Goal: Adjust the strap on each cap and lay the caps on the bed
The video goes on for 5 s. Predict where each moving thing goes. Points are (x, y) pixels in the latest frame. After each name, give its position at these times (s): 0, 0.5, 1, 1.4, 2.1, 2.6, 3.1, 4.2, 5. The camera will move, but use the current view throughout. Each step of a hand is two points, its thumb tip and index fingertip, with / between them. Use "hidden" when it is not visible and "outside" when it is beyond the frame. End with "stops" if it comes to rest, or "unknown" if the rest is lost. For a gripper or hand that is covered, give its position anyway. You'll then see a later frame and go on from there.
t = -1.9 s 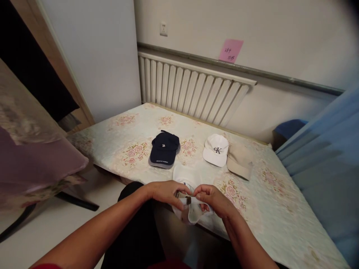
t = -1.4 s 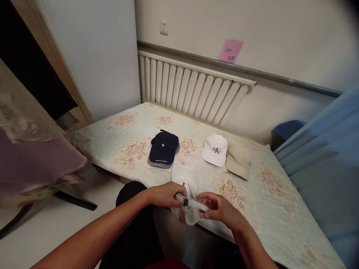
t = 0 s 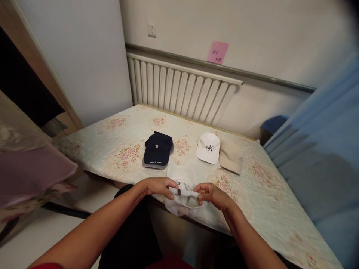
left hand: (174, 200)/(178, 197) (180, 205)/(180, 197) (184, 202)/(180, 197) (186, 203)/(184, 198) (186, 206)/(183, 192) (174, 200)/(179, 198) (186, 210)/(183, 200) (188, 204)/(188, 206) (184, 206)/(185, 204)
right hand: (198, 199)/(194, 195) (196, 200)/(193, 198) (191, 200)/(189, 200) (186, 199)/(185, 199) (183, 200)/(184, 199) (186, 200)/(188, 200) (189, 201)/(191, 202) (193, 207)/(192, 208) (188, 212)/(187, 207)

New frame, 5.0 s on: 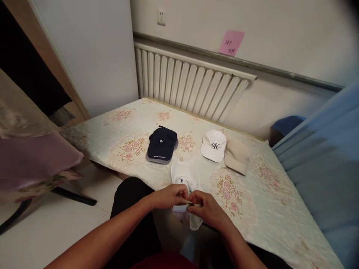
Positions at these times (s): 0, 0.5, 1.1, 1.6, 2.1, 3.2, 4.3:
white cap with dark polo-player logo: (187, 194) (186, 198) (187, 199) (188, 199) (188, 199) (188, 202) (193, 204)
left hand: (187, 204)/(188, 202) (180, 199)/(186, 200) (182, 201)/(188, 198) (181, 205)/(188, 199) (181, 204)/(188, 199) (184, 206)/(192, 200) (188, 181)/(194, 187)
right hand: (190, 209)/(189, 204) (191, 206)/(189, 201) (192, 203)/(192, 200) (192, 203)/(191, 200) (191, 203)/(191, 200) (189, 208)/(189, 213) (210, 204)/(209, 206)

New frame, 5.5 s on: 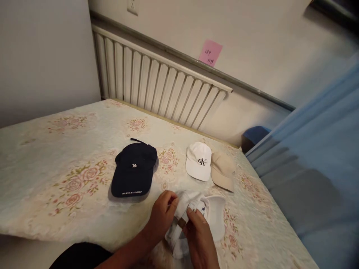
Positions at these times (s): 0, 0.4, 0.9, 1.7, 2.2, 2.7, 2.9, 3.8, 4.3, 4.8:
white cap with dark polo-player logo: (194, 217) (190, 212) (190, 206) stops
left hand: (177, 199)/(178, 202) (169, 194)/(171, 197) (172, 199)/(175, 197) (173, 201)/(173, 201) (173, 199)/(170, 200) (173, 201)/(171, 204) (173, 204)/(170, 206) (167, 207)/(165, 207) (171, 206)/(167, 206) (170, 207)/(168, 207)
right hand: (189, 209)/(188, 212) (189, 197)/(191, 202) (177, 197)/(178, 202) (183, 198)/(186, 198) (181, 202)/(184, 200) (178, 205)/(182, 204) (178, 206)/(182, 208) (174, 207)/(174, 205) (175, 207)/(176, 206) (175, 208)/(177, 206)

